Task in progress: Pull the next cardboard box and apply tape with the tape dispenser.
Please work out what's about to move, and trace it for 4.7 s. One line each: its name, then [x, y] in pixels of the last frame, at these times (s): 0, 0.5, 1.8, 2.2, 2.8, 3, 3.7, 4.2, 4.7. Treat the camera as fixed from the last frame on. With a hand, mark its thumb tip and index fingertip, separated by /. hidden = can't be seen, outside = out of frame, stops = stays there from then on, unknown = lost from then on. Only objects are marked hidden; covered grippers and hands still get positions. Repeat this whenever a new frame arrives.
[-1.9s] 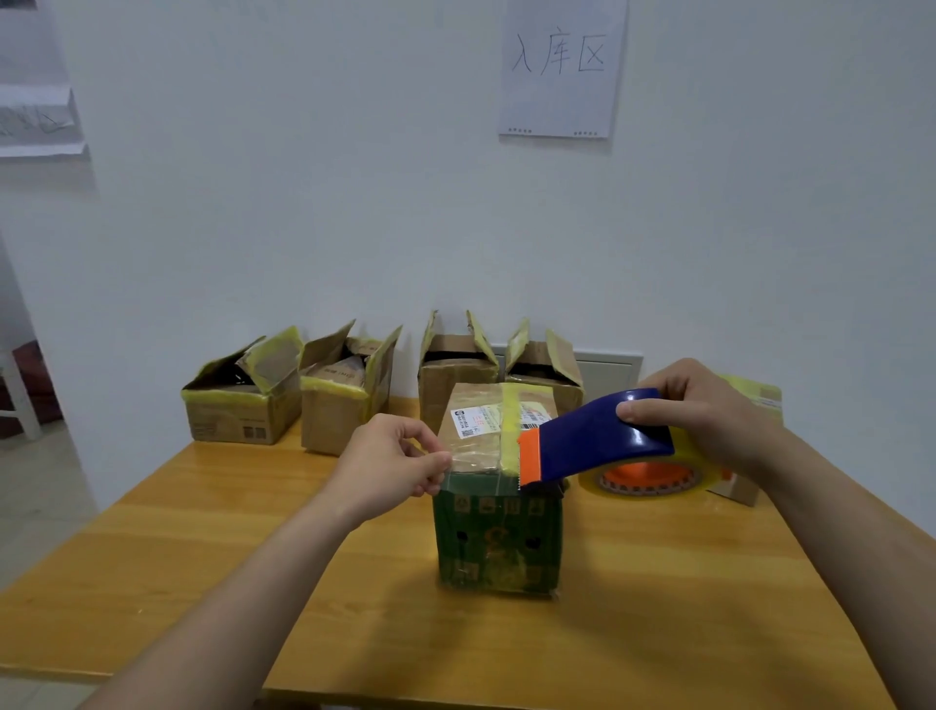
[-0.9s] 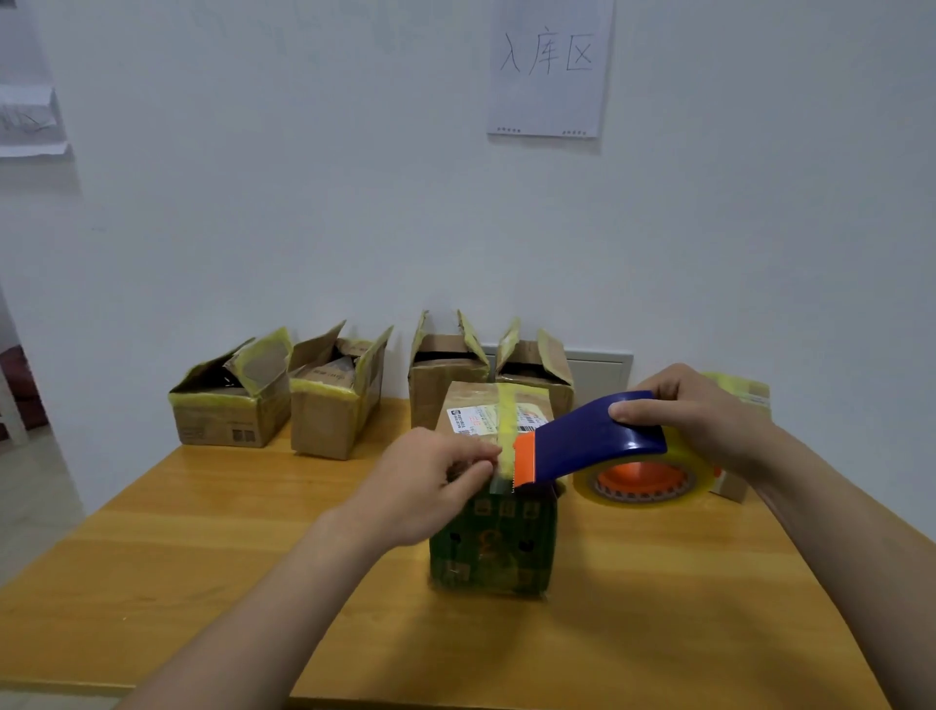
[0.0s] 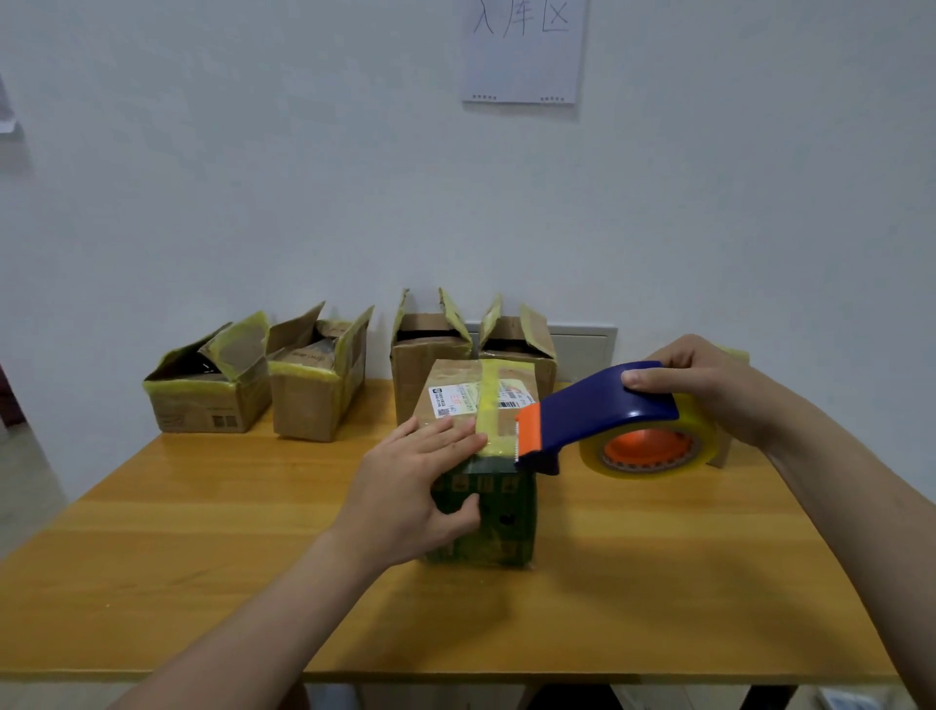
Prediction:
blue and orange tape dispenser: [620, 420] [648, 429] [668, 438] [652, 426] [624, 430] [633, 429] [639, 434] [642, 434] [675, 485]
left hand: [486, 492]/[487, 430] [504, 484]/[492, 431] [559, 503]/[546, 419] [567, 513]/[547, 423] [563, 513]/[543, 419] [562, 513]/[544, 418] [555, 512]/[539, 425] [553, 510]/[538, 428] [560, 500]/[540, 424]
right hand: [621, 379]/[617, 403] [648, 387]/[646, 413] [684, 396]/[674, 425] [612, 384]/[629, 405] [552, 383]/[598, 380] [563, 386]/[609, 386] [564, 391]/[607, 399] [567, 388]/[606, 401] [613, 447]/[666, 461]

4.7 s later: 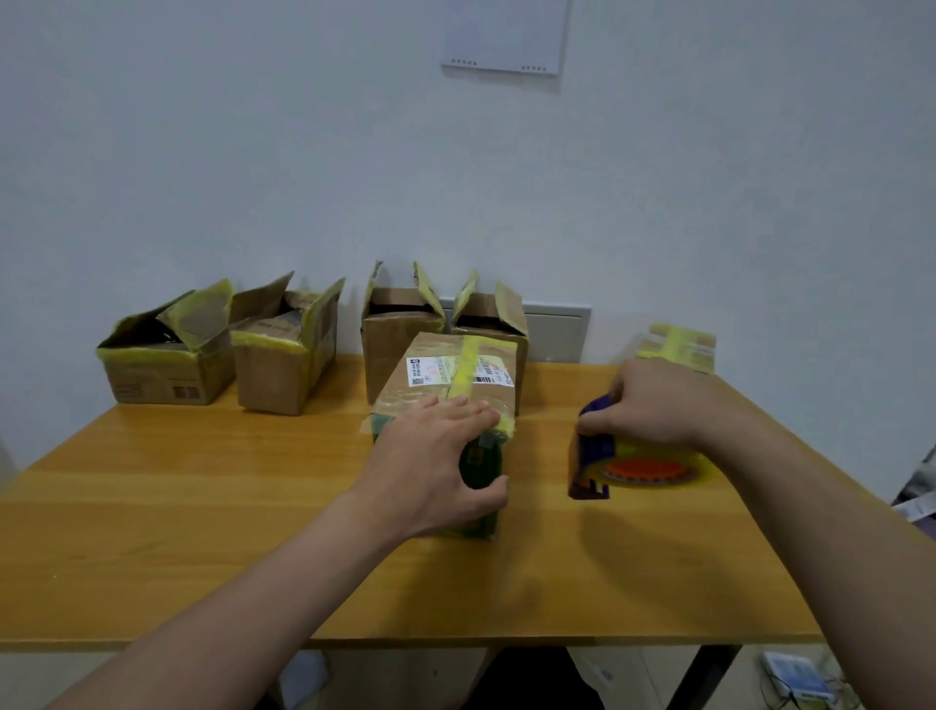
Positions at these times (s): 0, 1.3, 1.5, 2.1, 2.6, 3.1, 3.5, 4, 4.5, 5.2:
blue and orange tape dispenser: [632, 457] [474, 332] [482, 335] [492, 335] [493, 336] [549, 318] [575, 310] [568, 319] [561, 327] [548, 328]
left hand: [520, 470]/[505, 397] [428, 427]/[434, 377] [439, 425]/[448, 377] [476, 447]/[459, 390] [511, 433]/[459, 394] [513, 434]/[466, 387] [518, 430]/[504, 387] [520, 426]/[521, 413] [506, 433]/[520, 418] [448, 411]/[463, 382]
right hand: [575, 420]/[625, 434] [506, 300]/[488, 314] [517, 307]/[497, 320] [528, 318]/[505, 322] [528, 319]/[505, 321] [590, 308]/[562, 309] [615, 305]/[589, 305] [608, 314]/[582, 316] [599, 320]/[577, 320] [585, 321]/[563, 324]

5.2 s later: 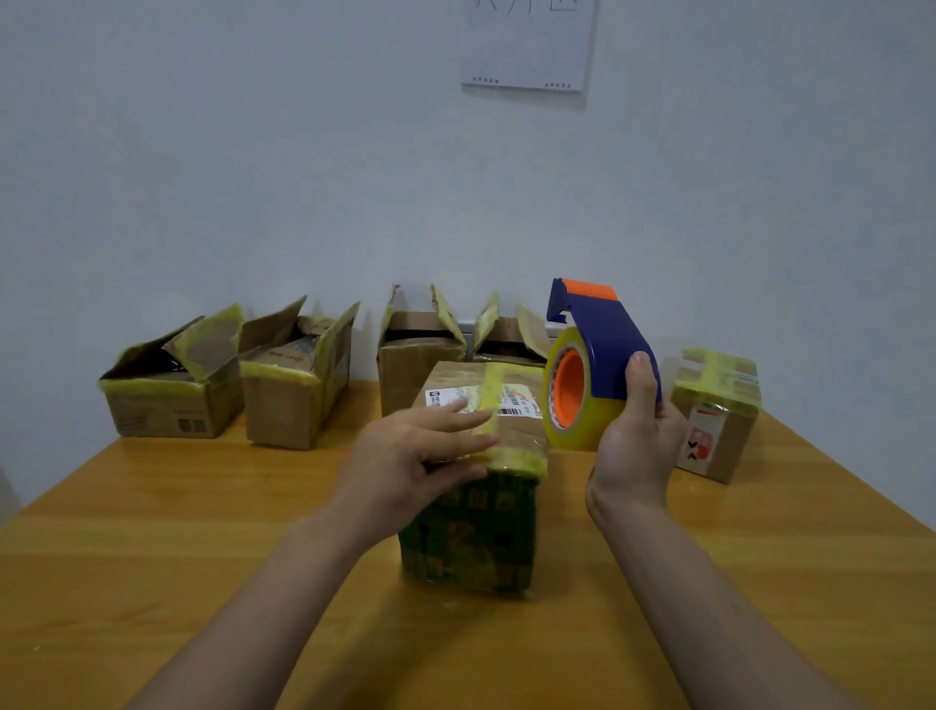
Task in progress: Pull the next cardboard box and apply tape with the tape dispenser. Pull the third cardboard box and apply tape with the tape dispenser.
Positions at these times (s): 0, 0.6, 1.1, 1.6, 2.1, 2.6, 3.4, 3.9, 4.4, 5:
blue and orange tape dispenser: [594, 366] [562, 378] [571, 383] [592, 386] [732, 414] [831, 441] [700, 434] [623, 442] [601, 454] [654, 434]
green and brown cardboard box: [472, 480] [468, 485] [476, 488] [507, 478] [690, 529] [703, 450] [667, 383] [667, 357] stops
brown cardboard box with black lettering: [510, 344] [510, 344] [510, 344] [510, 344] [510, 344] [510, 344] [510, 344] [583, 359] [551, 359] [547, 449]
left hand: [482, 463]/[498, 428] [444, 475]/[448, 443] [409, 472]/[415, 445] [442, 454]/[448, 433] [619, 584]/[551, 458] [644, 495]/[588, 421] [613, 420]/[589, 398] [562, 375]/[514, 344] [541, 403]/[516, 376] [494, 516]/[531, 427]
right hand: [638, 359]/[612, 361] [603, 367]/[570, 371] [613, 375]/[578, 386] [636, 379]/[598, 384] [794, 411]/[746, 405] [869, 449]/[825, 449] [711, 451]/[684, 451] [644, 440]/[611, 453] [629, 456]/[599, 455] [698, 441]/[668, 440]

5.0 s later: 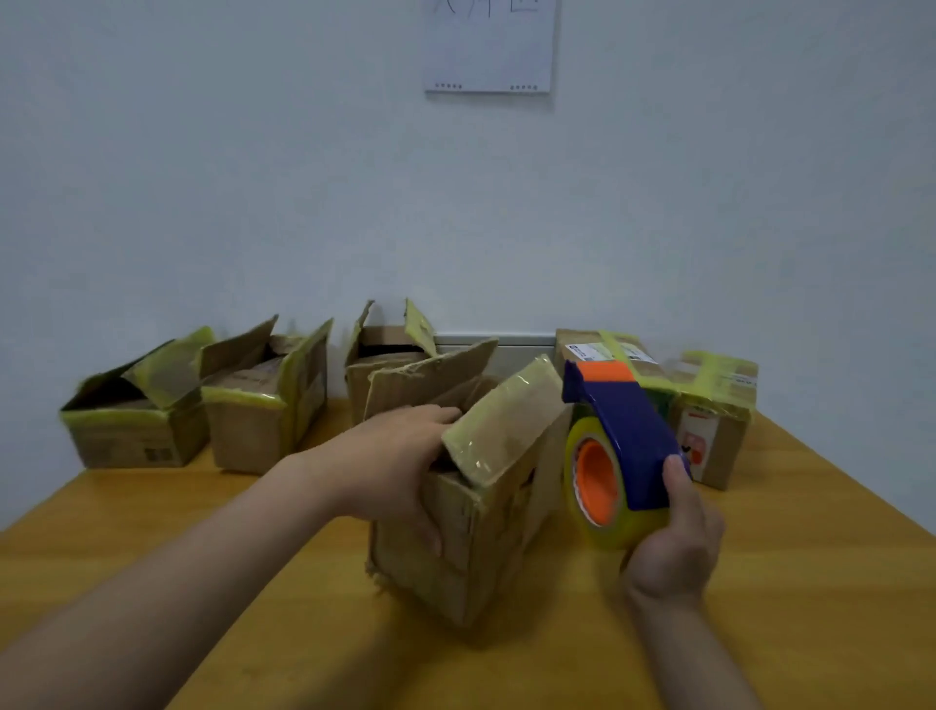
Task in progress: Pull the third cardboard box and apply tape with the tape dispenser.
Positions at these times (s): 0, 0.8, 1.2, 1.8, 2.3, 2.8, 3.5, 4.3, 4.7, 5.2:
blue and orange tape dispenser: [619, 454] [538, 397] [514, 408] [483, 414] [482, 416] [486, 410] [470, 415] [444, 401] [452, 404] [501, 418]
brown cardboard box with black lettering: [468, 490] [433, 547] [428, 549] stops
left hand: [450, 549]/[492, 449] [346, 498]/[368, 489] [355, 454]/[347, 408] [349, 471]/[350, 468] [382, 483]/[392, 462] [391, 508]/[394, 449] [350, 399]/[377, 428] [343, 392]/[373, 396] [356, 408]/[375, 414] [347, 424]/[350, 435]
right hand: [667, 459]/[631, 461] [608, 371]/[559, 361] [573, 363]/[527, 364] [497, 346]/[486, 370] [502, 351]/[494, 373] [512, 339]/[499, 366] [495, 360]/[485, 383] [486, 356]/[470, 375] [484, 354]/[473, 376] [521, 361]/[515, 388]

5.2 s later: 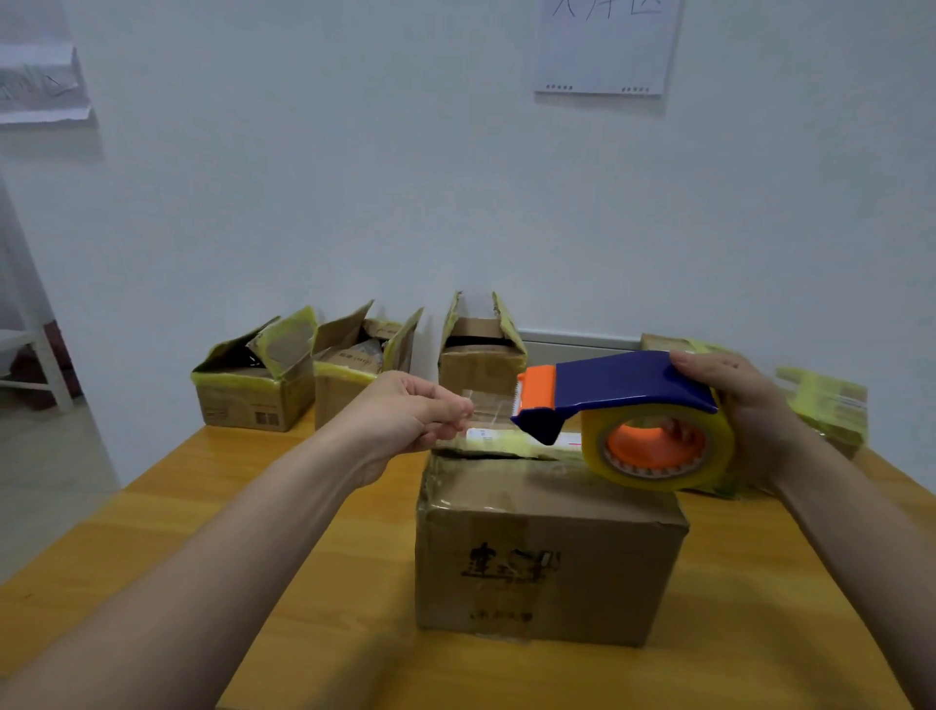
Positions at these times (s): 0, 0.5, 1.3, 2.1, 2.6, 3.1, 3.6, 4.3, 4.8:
blue and orange tape dispenser: [635, 414] [611, 421] [596, 420] stops
left hand: [470, 406]/[470, 417] [456, 439]/[450, 460] [454, 442]/[447, 453] [447, 434]/[443, 449] [447, 447]/[442, 462] [424, 437]/[413, 461] [439, 449]/[427, 429] [443, 469]/[430, 431] [441, 446]/[431, 424]
right hand: [668, 361]/[646, 387] [608, 354]/[602, 390] [575, 346]/[579, 387] [580, 339]/[584, 378] [570, 344]/[579, 382] [557, 343]/[586, 388] [569, 341]/[579, 375] [574, 343]/[585, 378] [580, 338]/[583, 371]

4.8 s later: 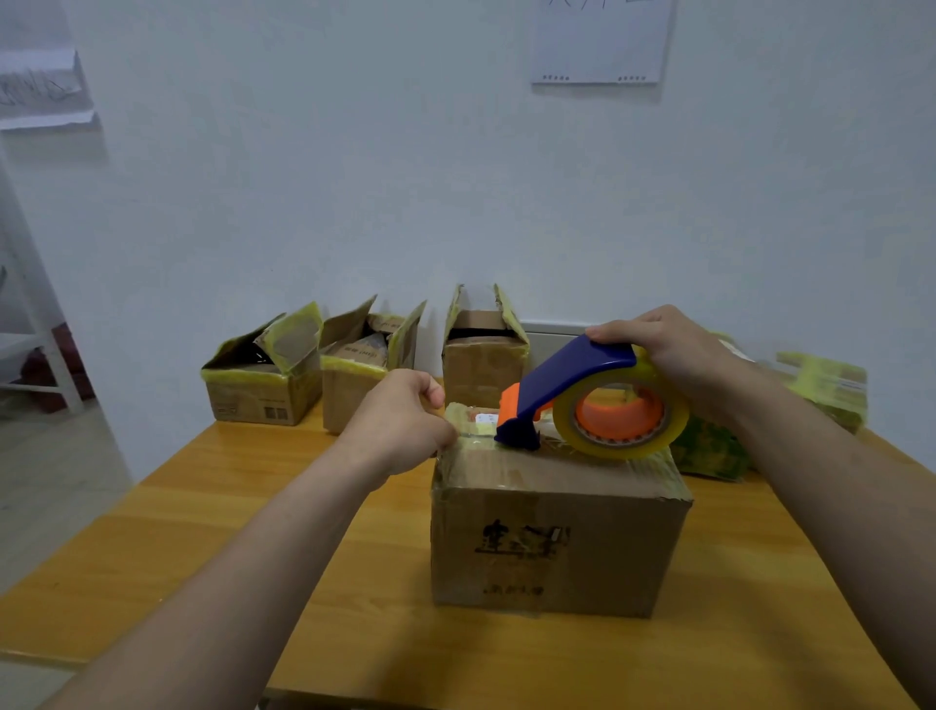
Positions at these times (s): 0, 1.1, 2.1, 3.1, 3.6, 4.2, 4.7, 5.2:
blue and orange tape dispenser: [600, 397] [608, 398] [619, 402] [669, 417] [656, 426] [653, 438] [694, 443] [694, 444]
brown cardboard box with black lettering: [554, 511] [565, 512] [556, 520] [485, 530] [485, 529] stops
left hand: [448, 433]/[439, 412] [482, 416]/[478, 409] [482, 434]/[487, 425] [412, 443]/[423, 432] [422, 445]/[417, 425] [566, 524]/[537, 431] [563, 527]/[535, 434] [645, 535]/[572, 421]
right hand: [581, 324]/[586, 357] [592, 325]/[595, 358] [605, 327]/[603, 364] [671, 351]/[655, 380] [634, 355]/[642, 389] [643, 361]/[638, 397] [689, 373]/[678, 404] [688, 364]/[680, 402]

